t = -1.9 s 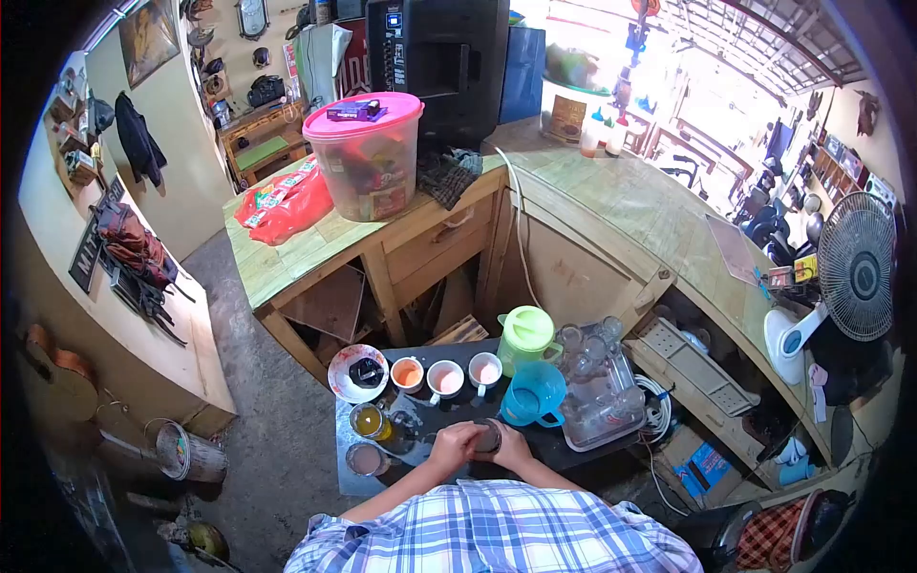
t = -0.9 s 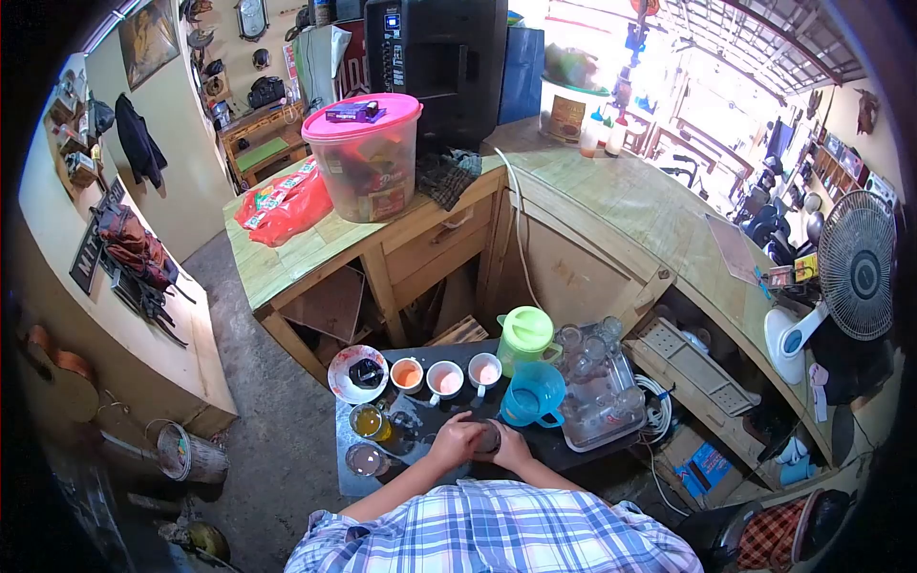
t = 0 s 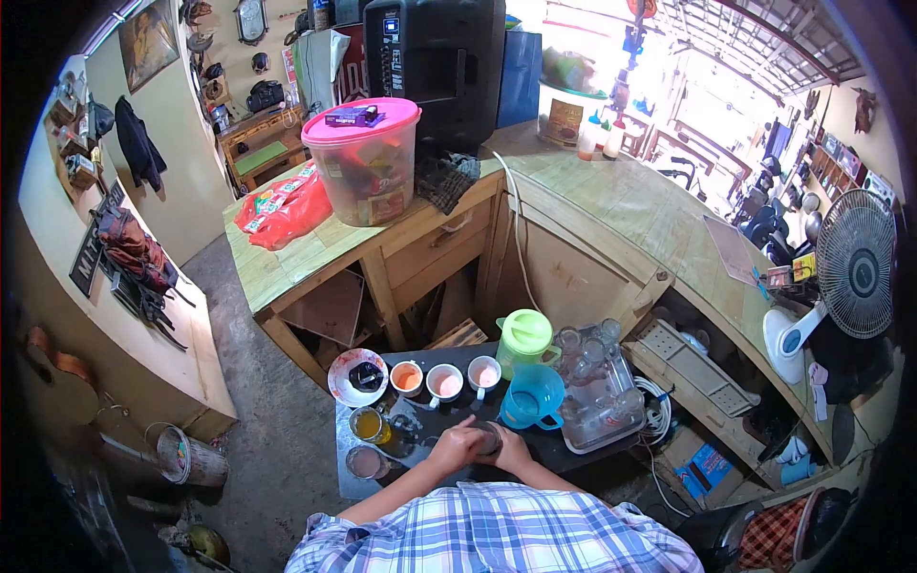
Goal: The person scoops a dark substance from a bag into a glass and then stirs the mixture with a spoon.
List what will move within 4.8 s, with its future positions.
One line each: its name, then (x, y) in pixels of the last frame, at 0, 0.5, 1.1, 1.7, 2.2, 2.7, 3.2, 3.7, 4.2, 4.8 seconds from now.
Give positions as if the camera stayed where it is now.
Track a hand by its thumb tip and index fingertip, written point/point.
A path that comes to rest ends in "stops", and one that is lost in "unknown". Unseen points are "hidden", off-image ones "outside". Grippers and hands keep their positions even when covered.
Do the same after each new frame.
left hand: (478, 441)/(486, 437) (477, 439)/(484, 433) (478, 439)/(485, 426) (484, 440)/(473, 413) (485, 463)/(483, 419) stops

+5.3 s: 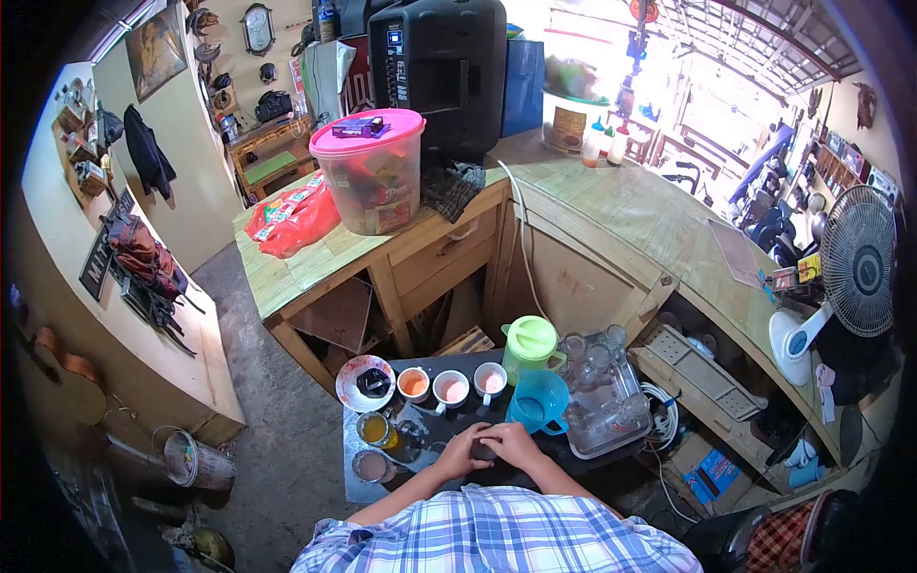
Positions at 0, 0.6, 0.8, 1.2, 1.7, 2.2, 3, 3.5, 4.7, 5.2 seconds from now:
left hand: (493, 465)/(490, 426) (501, 467)/(496, 427) (509, 467)/(502, 429) (510, 467)/(502, 429) (510, 467)/(501, 429) (511, 468)/(503, 431) (497, 472)/(485, 437) (495, 468)/(482, 438) stops
right hand: (483, 440)/(476, 435) (493, 449)/(487, 443) (505, 449)/(499, 443) (503, 449)/(497, 444) (500, 447)/(493, 443) (496, 439)/(492, 433) (499, 450)/(496, 445) (505, 445)/(506, 442) stops

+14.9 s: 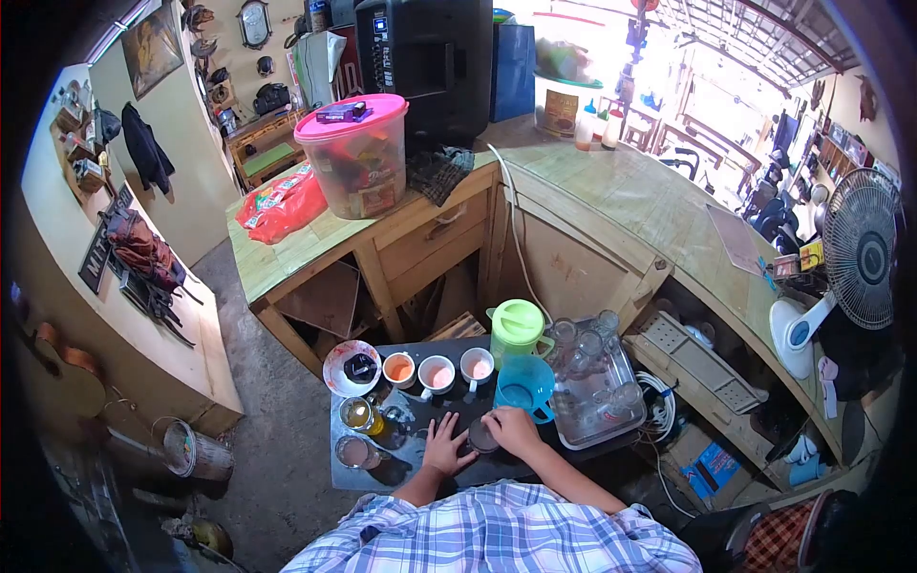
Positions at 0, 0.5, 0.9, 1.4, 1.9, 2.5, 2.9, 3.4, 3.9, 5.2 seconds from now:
metal spoon: (487, 425) (486, 427) (487, 427) (488, 427) (489, 431) (502, 423) (517, 435) (537, 409) (561, 410) (546, 402)
small plastic bag of dark paste: (360, 368) (360, 368) (360, 368) (360, 368) (360, 368) (360, 368) (360, 368) (360, 368) (369, 366) (503, 396)
left hand: (476, 454)/(470, 430) (476, 453)/(470, 430) (476, 454)/(470, 430) (476, 454)/(471, 430) (477, 454)/(471, 430) (476, 454)/(470, 430) (475, 454)/(470, 431) (448, 420)/(447, 400) (371, 378)/(367, 361) (492, 380)/(490, 371)
right hand: (485, 418)/(488, 419) (483, 422)/(489, 422) (484, 419)/(487, 420) (485, 423)/(491, 421) (488, 429)/(493, 428) (519, 422)/(516, 417) (535, 434)/(530, 430) (566, 418)/(555, 405) (578, 427)/(564, 414) (538, 421)/(525, 387)

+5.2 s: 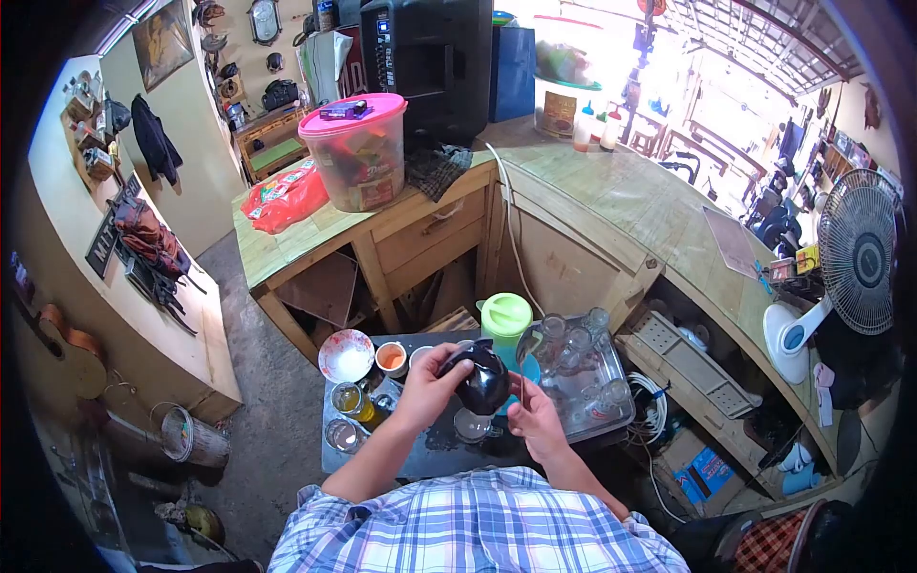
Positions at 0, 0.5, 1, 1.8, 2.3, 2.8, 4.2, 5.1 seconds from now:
metal spoon: (521, 387) hidden hidden (495, 393) (484, 398) (484, 400) (492, 400) (507, 432)
small plastic bag of dark paste: (480, 378) (491, 382) (481, 388) (446, 379) (454, 380) (455, 379) (433, 371) (356, 355)
left hand: (470, 362)/(469, 355) (488, 410)/(474, 354) (487, 399)/(477, 368) (460, 384)/(445, 366) (456, 384)/(449, 364) (457, 380)/(451, 365) (429, 375)/(423, 358) (439, 429)/(443, 392)
right hand: (511, 403)/(503, 372) (505, 401)/(506, 388) (494, 404)/(496, 398) (500, 409)/(484, 420) (495, 418)/(483, 434) (496, 422)/(486, 437) (504, 419)/(483, 432) (521, 439)/(516, 440)

